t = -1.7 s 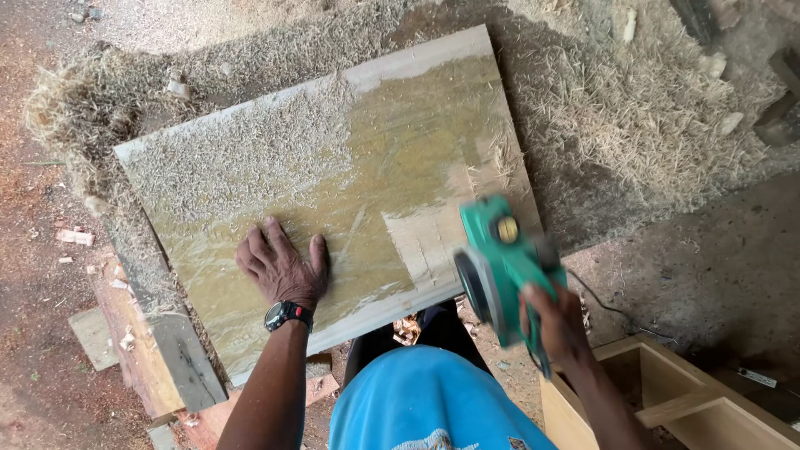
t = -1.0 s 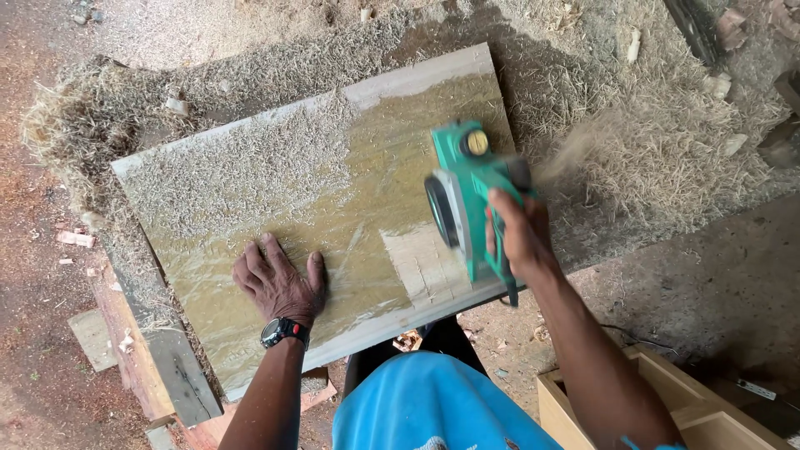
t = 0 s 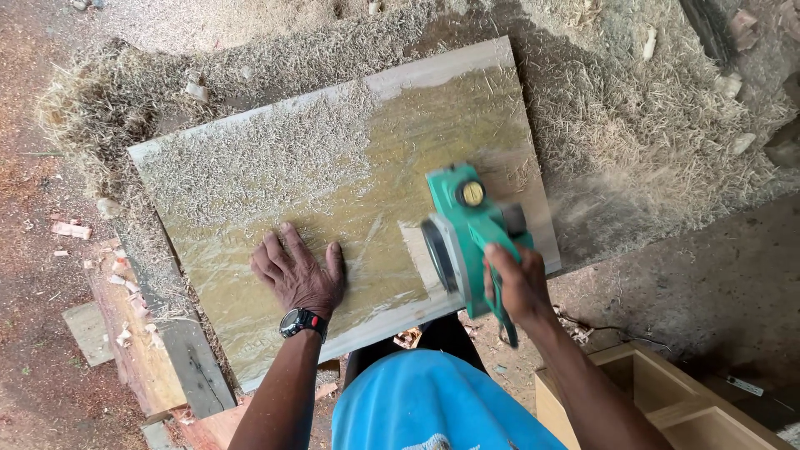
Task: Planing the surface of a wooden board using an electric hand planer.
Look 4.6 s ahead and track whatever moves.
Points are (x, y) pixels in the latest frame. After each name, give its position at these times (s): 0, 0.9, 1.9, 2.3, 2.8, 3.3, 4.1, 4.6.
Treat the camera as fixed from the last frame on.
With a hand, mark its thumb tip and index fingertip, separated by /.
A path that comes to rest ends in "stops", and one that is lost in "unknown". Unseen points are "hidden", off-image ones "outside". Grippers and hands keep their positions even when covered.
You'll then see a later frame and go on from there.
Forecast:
green electric hand planer: (474, 240) (518, 311) (532, 251) (539, 276) (515, 143) (554, 330) (521, 129) (569, 296)
left hand: (335, 250)/(286, 227) (333, 247)/(283, 225) (333, 248)/(285, 225) (332, 246)/(283, 223) (331, 248)/(284, 225) (356, 218)/(313, 198) (377, 208)/(328, 186) (374, 207)/(326, 185)
right hand: (491, 247)/(488, 268) (543, 338)/(533, 346) (558, 260)/(546, 280) (565, 296)/(551, 310) (535, 113)/(527, 143) (579, 352)/(567, 361) (540, 114)/(530, 143) (594, 322)/(575, 327)

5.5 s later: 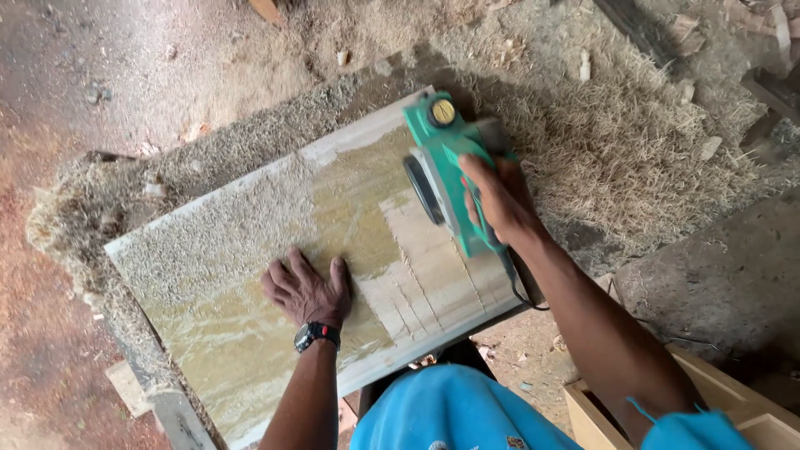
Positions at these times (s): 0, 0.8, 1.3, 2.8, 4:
green electric hand planer: (452, 172) (476, 273) (418, 156) (437, 137) (622, 383)
left hand: (340, 263)/(291, 248) (339, 260)/(290, 245) (341, 260)/(293, 247) (334, 255)/(286, 242) outside/(557, 429)
right hand: (462, 158)/(465, 181) (491, 286)/(491, 306) (423, 127)/(428, 154) (447, 113)/(449, 139) (668, 393)/(662, 393)

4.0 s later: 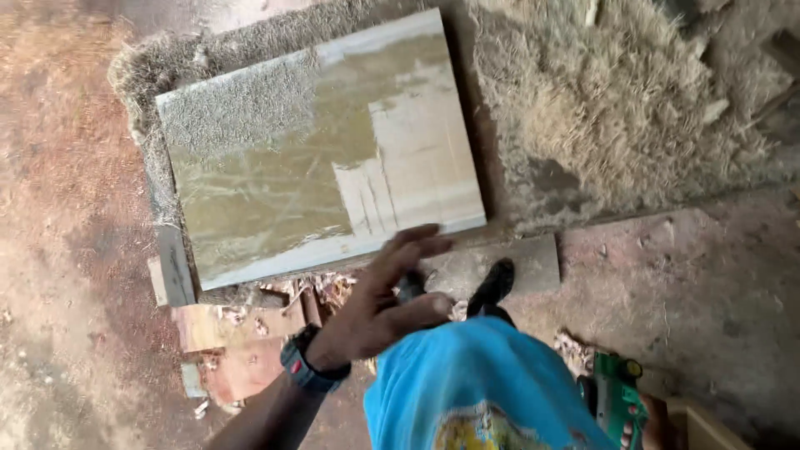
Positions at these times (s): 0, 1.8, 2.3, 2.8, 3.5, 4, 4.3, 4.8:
green electric hand planer: (616, 404) hidden hidden (618, 334) (614, 348) (584, 325) (541, 284) (527, 267)
wide wooden board: (319, 153) (288, 167) (291, 178) (261, 157) (279, 160) (329, 183) (345, 166) (345, 166)
left hand: (444, 305)/(449, 245) (457, 235)/(461, 205) (314, 261)/(335, 256) (233, 243)/(248, 253) (247, 235)/(264, 242) (386, 260)/(385, 284) (371, 203)/(351, 194) (376, 195)/(334, 181)

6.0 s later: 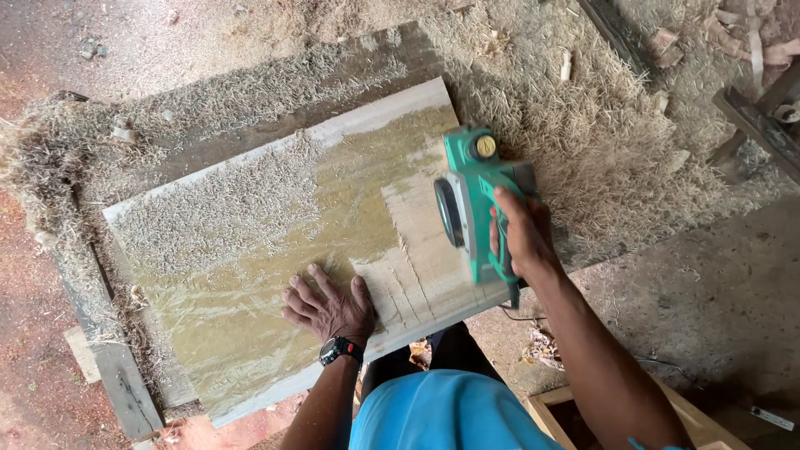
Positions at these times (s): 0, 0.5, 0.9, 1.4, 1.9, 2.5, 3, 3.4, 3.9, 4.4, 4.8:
green electric hand planer: (482, 204) (473, 176) (539, 331) (515, 277) (470, 172) (514, 256) (526, 312) (511, 274) (476, 181) (464, 157) (511, 331)
right hand: (499, 189)/(494, 212) (490, 160)/(488, 183) (567, 351)/(559, 366) (537, 289)/(532, 305) (488, 156)/(484, 183) (537, 265)/(531, 282) (552, 334)/(546, 347) (535, 282)/(528, 299) (497, 167)/(493, 191) (479, 130)/(480, 155) (534, 349)/(529, 363)

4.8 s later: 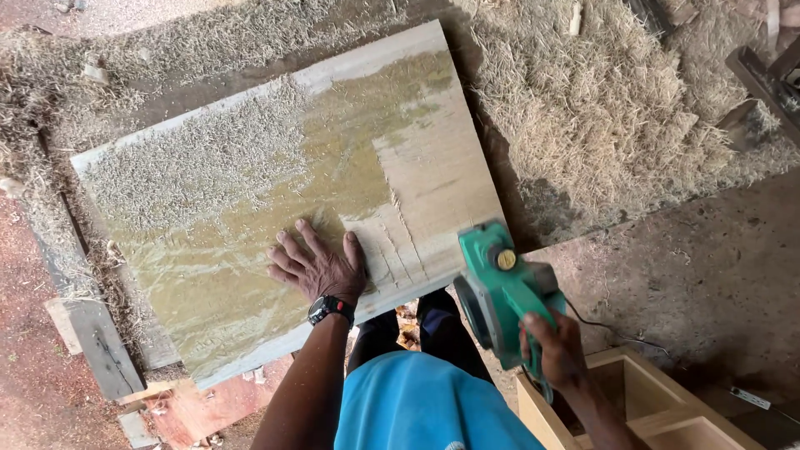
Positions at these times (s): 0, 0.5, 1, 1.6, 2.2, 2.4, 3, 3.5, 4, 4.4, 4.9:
green electric hand planer: (505, 295) (477, 234) (437, 112) (496, 203) (504, 249) (493, 213) (440, 41) (570, 192) (617, 313) (595, 312) (582, 302)
wide wooden board: (298, 202) (298, 202) (298, 202) (298, 202) (298, 202) (298, 202) (298, 202) (298, 202) (313, 201) (304, 226) (284, 231)
left hand: (349, 236)/(298, 223) (351, 238)/(301, 224) (355, 241)/(304, 228) (351, 233)/(299, 219) (347, 233)/(296, 219) (348, 234)/(297, 218) (346, 236)/(294, 221) (343, 224)/(290, 208) (485, 239)/(503, 204) (467, 275)/(463, 232) (308, 302)/(333, 287)
right hand: (529, 312)/(522, 327) (497, 238)/(493, 259) (451, 86)/(450, 119) (520, 202)/(514, 222) (529, 261)/(522, 279) (517, 220)/(511, 240) (455, 3)/(454, 44) (600, 193)/(588, 214) (644, 307)/(634, 309) (622, 310)/(612, 310) (601, 295)/(591, 294)

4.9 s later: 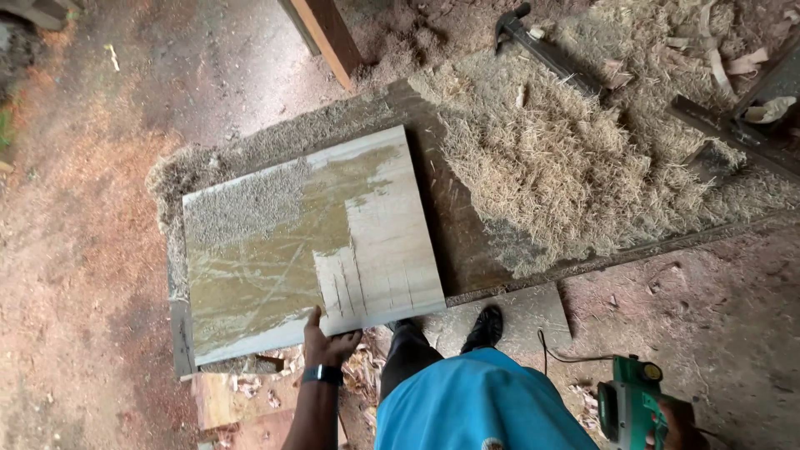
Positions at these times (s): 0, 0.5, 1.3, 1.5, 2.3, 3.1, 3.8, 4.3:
green electric hand planer: (640, 405) (651, 443) outside (631, 426) (459, 306) (435, 232) (406, 118) (410, 97)
wide wooden board: (310, 245) (291, 230) (288, 231) (319, 246) (320, 216) stops
left hand: (314, 306)/(342, 305) (238, 270)/(257, 279) (254, 270)/(267, 275) (328, 321)/(334, 324) (316, 190)/(297, 188) (332, 189)/(301, 182) stops
right hand: (663, 397)/(654, 398) (663, 425)/(655, 440) (657, 444)/outside (635, 421)/(634, 442) (474, 316)/(473, 337) (447, 232)/(448, 257) (417, 100)/(419, 125) (420, 77)/(424, 104)

